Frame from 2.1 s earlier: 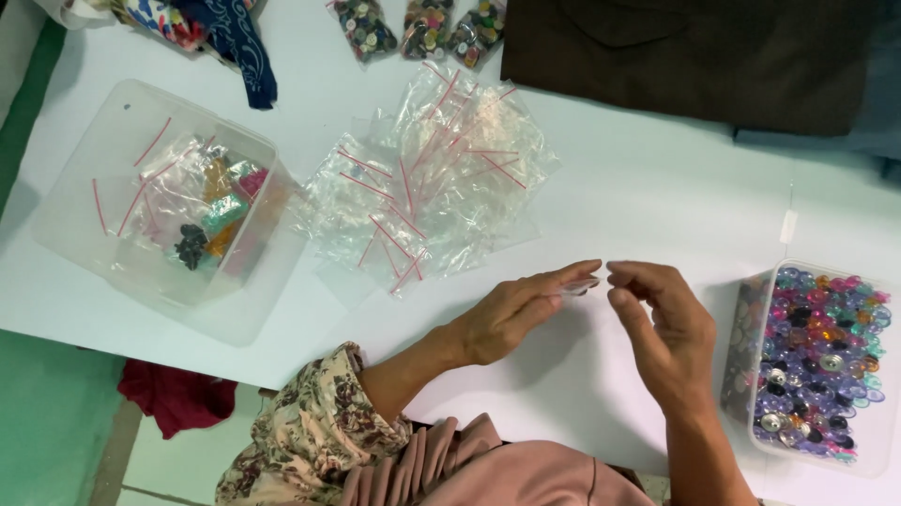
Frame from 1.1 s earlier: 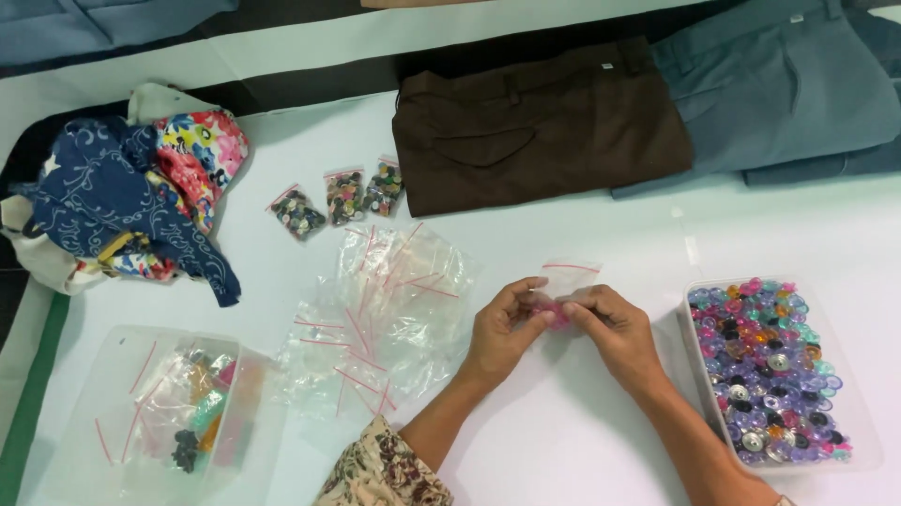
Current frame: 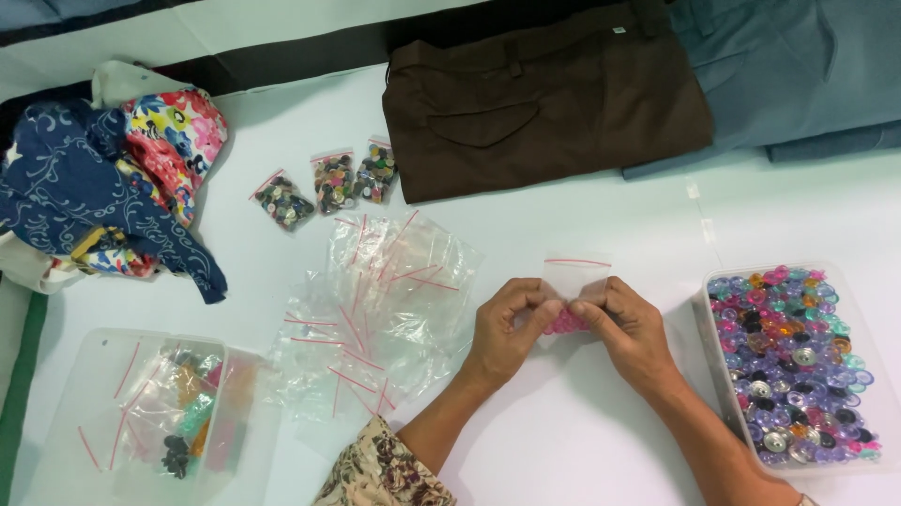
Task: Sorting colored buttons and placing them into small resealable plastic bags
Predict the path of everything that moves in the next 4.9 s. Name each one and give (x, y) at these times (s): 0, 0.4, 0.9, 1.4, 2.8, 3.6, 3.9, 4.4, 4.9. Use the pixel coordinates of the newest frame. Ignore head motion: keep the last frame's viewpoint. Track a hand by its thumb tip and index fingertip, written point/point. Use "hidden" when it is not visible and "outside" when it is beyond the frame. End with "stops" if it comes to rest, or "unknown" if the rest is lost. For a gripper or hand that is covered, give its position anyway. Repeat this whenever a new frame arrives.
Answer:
small zip bag of pink buttons: (574, 297) (574, 297) (580, 293) (578, 294) (577, 297) (584, 306) (585, 306) (569, 309) (560, 313)
left hand: (560, 303)/(552, 320) (561, 306)/(554, 312) (560, 308)/(554, 307) (563, 305)/(560, 314) (578, 315)/(569, 314) (579, 321)/(570, 322) (580, 323)/(571, 326) (567, 311)/(561, 307) (562, 311)/(556, 312)
right hand: (579, 303)/(578, 322) (565, 312)/(569, 313) (569, 312)/(570, 309) (583, 304)/(581, 313) (582, 304)/(580, 302) (606, 292)/(602, 291) (593, 299)/(593, 300) (564, 318)/(565, 323) (555, 334)/(551, 325)

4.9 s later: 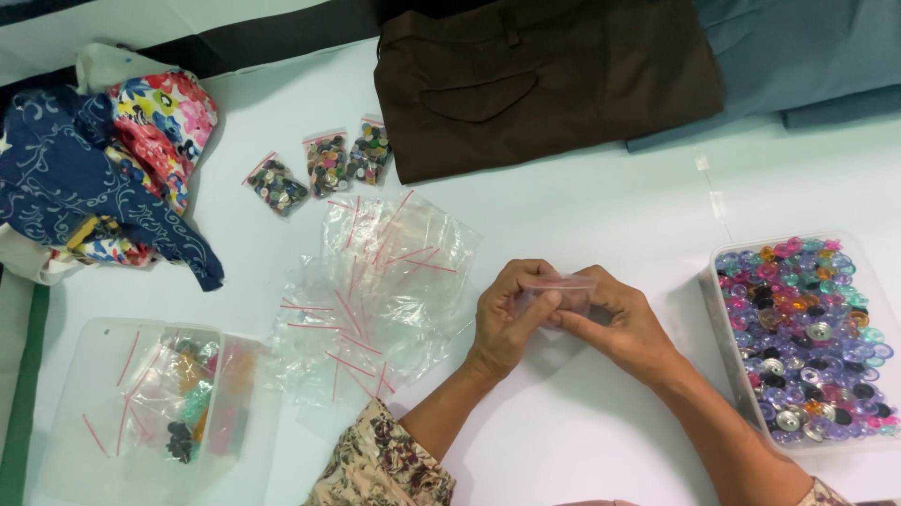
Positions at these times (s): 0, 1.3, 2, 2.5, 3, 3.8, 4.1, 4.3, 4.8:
small zip bag of pink buttons: (558, 297) (559, 293) (559, 303) (556, 309) (569, 302) (517, 290) (381, 315) (258, 357) (212, 421)
left hand: (558, 294)/(553, 296) (561, 287)/(548, 298) (552, 287)/(556, 286) (565, 302)/(562, 303) (558, 299)/(558, 306) (435, 308)/(442, 310) (274, 376)/(277, 371) (147, 423)/(148, 417) (124, 442)/(125, 445)
right hand: (552, 317)/(548, 309) (563, 290)/(556, 300) (575, 293)/(570, 282) (573, 301)/(572, 298) (553, 321)/(551, 314) (516, 328)/(507, 317) (371, 357)/(363, 312) (235, 394)/(220, 356) (167, 461)/(163, 459)

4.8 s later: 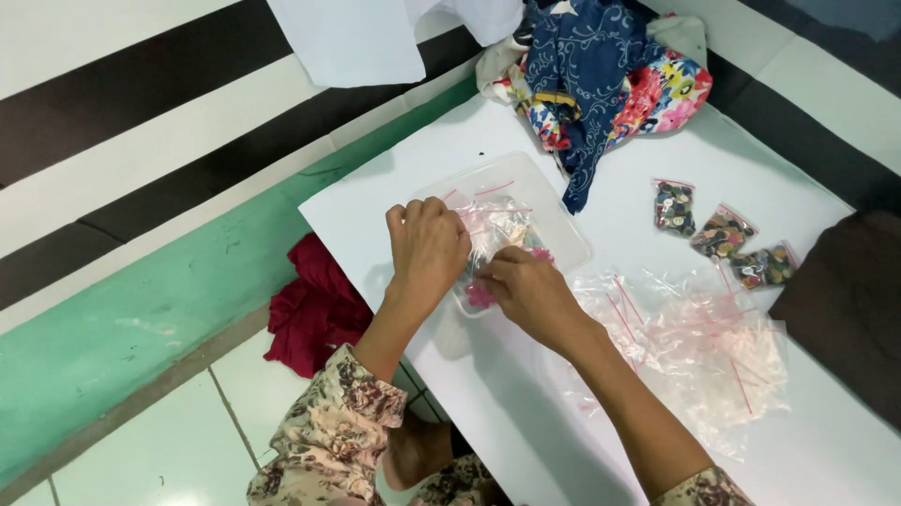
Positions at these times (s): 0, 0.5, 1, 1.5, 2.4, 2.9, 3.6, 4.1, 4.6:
left hand: (458, 235)/(455, 236) (498, 237)/(494, 215) outside outside outside outside outside outside outside
right hand: (487, 283)/(479, 276) (545, 297)/(536, 286) outside outside outside outside outside outside outside

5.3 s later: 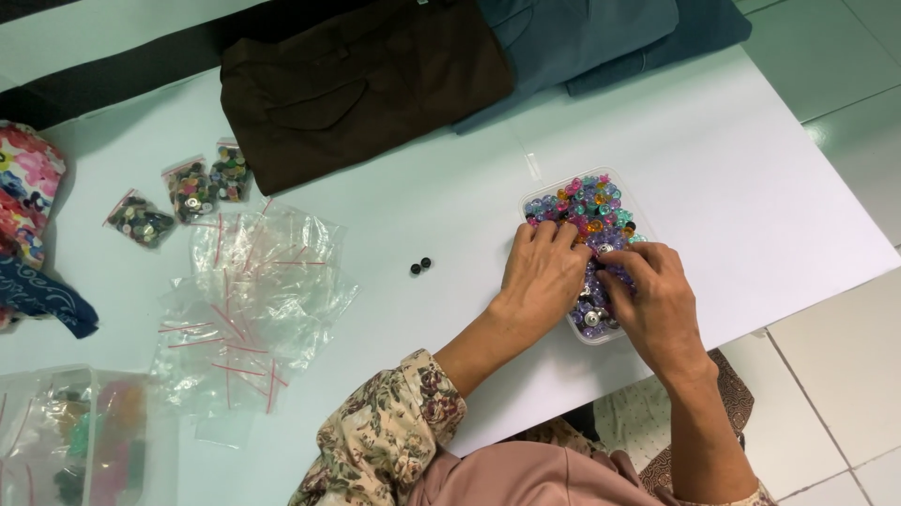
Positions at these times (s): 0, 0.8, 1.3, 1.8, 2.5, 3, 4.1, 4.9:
black button: hidden hidden (436, 294) (417, 287) stops
black button: hidden hidden (461, 296) (425, 285) stops
left hand: (577, 271)/(574, 262) (575, 269)/(575, 260) (437, 302)/(427, 296) (420, 294)/(411, 286) (438, 291)/(430, 281) (584, 308)/(566, 303) (565, 295)/(559, 283) (422, 320)/(415, 310)
right hand: (604, 273)/(606, 258) (606, 270)/(610, 255) (469, 298)/(463, 285) (435, 287)/(430, 278) (465, 329)/(453, 309) (619, 312)/(615, 286) (598, 294)/(597, 275) (437, 305)/(434, 297)

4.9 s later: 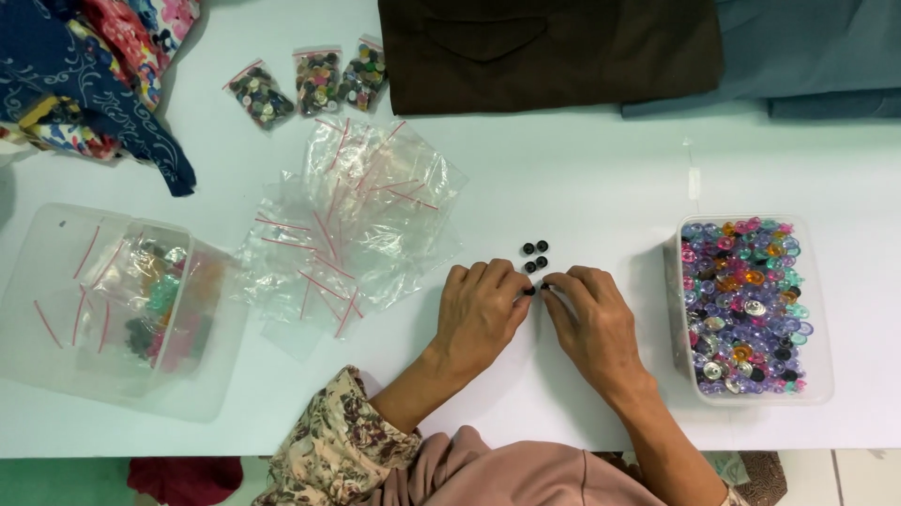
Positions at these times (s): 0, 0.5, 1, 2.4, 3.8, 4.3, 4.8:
black button: hidden hidden hidden (582, 339) hidden (520, 318) (520, 318)
black button: hidden hidden hidden (624, 362) hidden (537, 318) (537, 318)
left hand: (525, 298)/(523, 286) (560, 299)/(553, 293) (693, 374)/(682, 368) (579, 336)/(584, 332) (636, 336)/(649, 324) (729, 299)/(722, 303) (719, 288)/(720, 295)
right hand: (549, 290)/(550, 281) (579, 328)/(579, 308) (761, 391)/(769, 363) (628, 375)/(636, 354) (649, 381)/(650, 365) (783, 355)/(791, 344) (768, 346)/(774, 337)

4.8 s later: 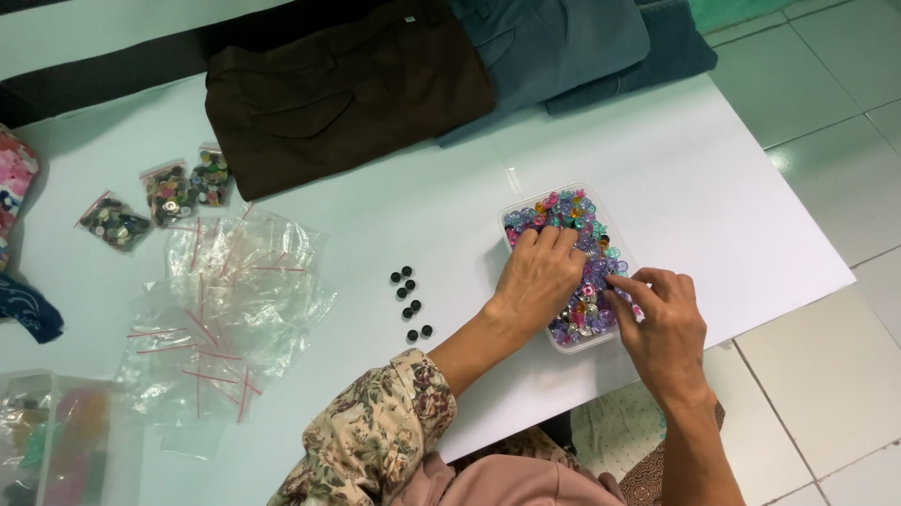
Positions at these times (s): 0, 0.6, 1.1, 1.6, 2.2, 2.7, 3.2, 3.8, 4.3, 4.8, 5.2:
black button: hidden (467, 339) (424, 371) (421, 372) (421, 372) (421, 372) (421, 372) (421, 372) hidden hidden hidden
black button: hidden (518, 346) (441, 363) stops
empty clear zip bag: hidden hidden hidden hidden (221, 414) (224, 414) (236, 439) (351, 354) (355, 358) (355, 374) (368, 366)
left hand: (564, 258)/(566, 264) (454, 341)/(460, 331) (412, 374)/(414, 363) (396, 381)/(399, 367) (245, 434)/(225, 426) (245, 431)/(240, 433) (225, 442)/(193, 423) (349, 353)/(339, 353) (352, 355)/(342, 359) (387, 398)/(372, 340) (394, 389)/(384, 331)
right hand: (611, 292)/(613, 283) (517, 363)/(515, 334) (439, 368)/(431, 353) (435, 367)/(419, 352) (258, 406)/(244, 393) (239, 405)/(251, 382) (260, 405)/(252, 399) (380, 364)/(372, 342) (366, 380)/(370, 365) (380, 385)/(369, 383) (419, 362)/(409, 351)

